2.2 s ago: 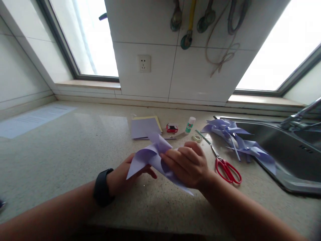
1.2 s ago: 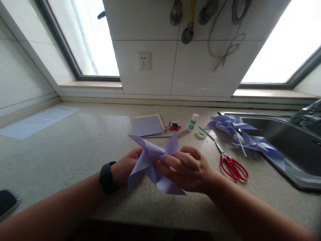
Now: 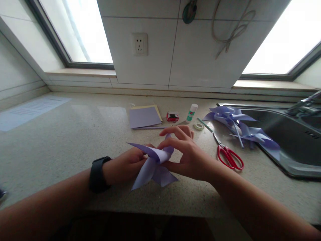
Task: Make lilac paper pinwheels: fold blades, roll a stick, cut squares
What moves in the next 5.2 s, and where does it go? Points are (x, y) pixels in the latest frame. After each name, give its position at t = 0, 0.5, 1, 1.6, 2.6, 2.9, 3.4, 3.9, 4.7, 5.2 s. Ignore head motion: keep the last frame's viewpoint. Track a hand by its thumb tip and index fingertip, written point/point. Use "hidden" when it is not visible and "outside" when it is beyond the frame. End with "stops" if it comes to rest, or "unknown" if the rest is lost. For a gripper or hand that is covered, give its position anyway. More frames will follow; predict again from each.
lilac paper pinwheel head: (156, 163) (157, 169) (160, 175) (160, 178) (164, 157) (165, 157) (174, 150) (179, 151) (179, 154) (179, 154)
rolled lilac paper stick: (155, 128) (155, 128) (155, 128) (155, 128) (155, 128) (155, 128) (165, 128) (163, 121) (157, 117) (140, 104)
left hand: (158, 161)/(161, 163) (160, 162)/(158, 163) (159, 163)/(159, 164) (161, 165)/(158, 167) (140, 135)/(141, 136) (143, 141)/(149, 133) (166, 133)/(166, 128) (162, 127)/(163, 127) (160, 125)/(161, 124) (143, 109)/(143, 108)
right hand: (162, 162)/(160, 153) (163, 164)/(164, 159) (163, 165)/(166, 162) (164, 167)/(165, 165) (171, 155)/(172, 152) (174, 155)/(173, 153) (186, 149)/(184, 148) (191, 148)/(188, 148) (190, 152)/(187, 151) (192, 150)/(186, 150)

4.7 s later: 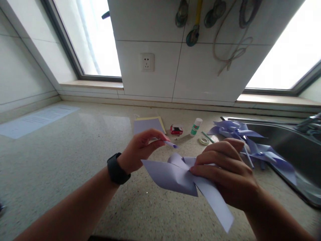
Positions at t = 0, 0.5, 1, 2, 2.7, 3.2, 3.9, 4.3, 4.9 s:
lilac paper pinwheel head: (186, 176) (185, 175) (185, 176) (195, 160) (175, 183) (176, 182) (182, 174) (182, 172) (182, 187)
rolled lilac paper stick: (167, 143) (149, 126) (151, 126) (166, 135) (164, 164) (164, 156) (141, 134) (154, 145) (154, 149)
left hand: (165, 142)/(166, 141) (148, 124)/(149, 123) (140, 119)/(137, 120) (146, 126)/(148, 121) (173, 170)/(177, 167) (166, 159)/(166, 160) (139, 119)/(135, 118) (145, 137)/(142, 130) (171, 158)/(174, 157)
right hand: (197, 175)/(193, 172) (200, 173)/(193, 172) (198, 178)/(193, 174) (204, 159)/(200, 158) (186, 173)/(182, 176) (188, 173)/(184, 178) (191, 171)/(189, 170) (192, 172)/(192, 169) (190, 183)/(190, 182)

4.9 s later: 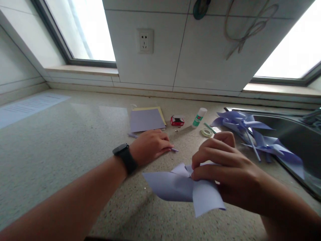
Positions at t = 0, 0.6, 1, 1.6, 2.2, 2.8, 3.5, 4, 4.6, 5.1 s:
lilac paper pinwheel head: (186, 185) (188, 179) (188, 178) (206, 183) (207, 189) (209, 196) (208, 195) (213, 199) (213, 200) (222, 197)
rolled lilac paper stick: (153, 143) (165, 124) (168, 125) (186, 134) (202, 161) (209, 169) (211, 173) (212, 184) (213, 187) (217, 180)
left hand: (171, 152)/(174, 151) (168, 124)/(170, 125) (172, 126)/(173, 126) (184, 139)/(190, 136) (196, 162)/(204, 159) (195, 167)/(208, 168) (197, 169)/(214, 174) (200, 184)/(225, 189) (201, 190)/(212, 190) (203, 186)/(214, 184)
right hand: (195, 182)/(195, 180) (197, 178)/(197, 175) (198, 177)/(199, 174) (223, 178)/(209, 176) (221, 169)/(209, 173) (223, 175)/(210, 179) (226, 179)/(211, 172) (232, 187)/(220, 190) (235, 189)/(219, 191) (240, 187)/(228, 176)

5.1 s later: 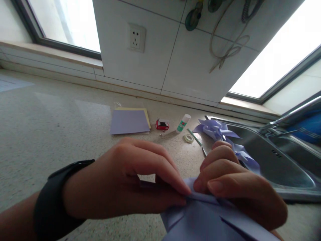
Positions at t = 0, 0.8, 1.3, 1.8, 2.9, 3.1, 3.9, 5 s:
lilac paper pinwheel head: (201, 218) (201, 213) (201, 213) (204, 172) (175, 127) (177, 127) (156, 116) (158, 103)
rolled lilac paper stick: (197, 196) (194, 192) (195, 191) hidden (145, 172) (146, 168) (162, 167) (158, 139)
left hand: (182, 204)/(193, 201) (179, 198)/(195, 202) (180, 201)/(198, 206) (162, 172)/(164, 171) (166, 147)/(165, 149) (165, 144)/(162, 146) (162, 142)/(161, 138) (157, 132)/(154, 137)
right hand: (219, 206)/(208, 192) (212, 198)/(200, 193) (223, 208)/(202, 194) (195, 165)/(201, 154) (189, 139)/(186, 140) (185, 142)/(178, 141) (166, 174)/(158, 143) (156, 157)/(160, 165)

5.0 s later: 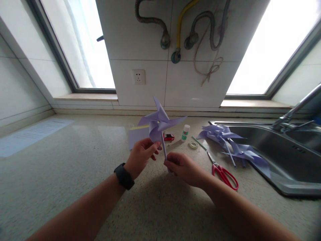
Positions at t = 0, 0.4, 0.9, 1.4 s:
lilac paper pinwheel head: (160, 122) (161, 121) (154, 126) (157, 124)
left hand: (161, 143)/(160, 147) (148, 135)/(148, 138) (134, 127)/(135, 130) (125, 125)/(133, 126)

